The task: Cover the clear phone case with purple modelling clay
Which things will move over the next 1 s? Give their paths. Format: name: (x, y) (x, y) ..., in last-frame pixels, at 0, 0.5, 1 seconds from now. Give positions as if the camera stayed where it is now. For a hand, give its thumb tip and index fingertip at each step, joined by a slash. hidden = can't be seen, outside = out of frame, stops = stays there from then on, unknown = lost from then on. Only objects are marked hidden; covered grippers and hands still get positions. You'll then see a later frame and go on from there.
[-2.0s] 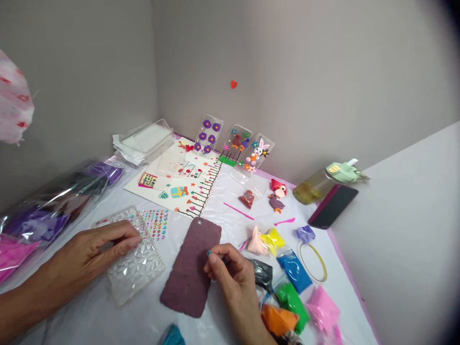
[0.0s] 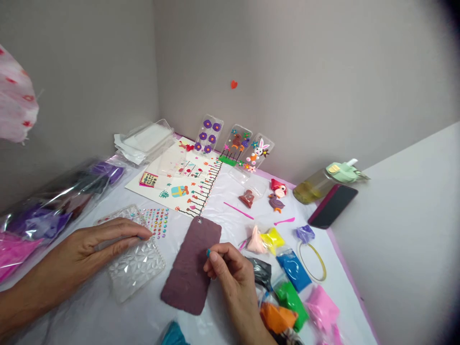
left hand: (135, 241)/(144, 237) (132, 232)/(117, 253) (136, 239)/(121, 255)

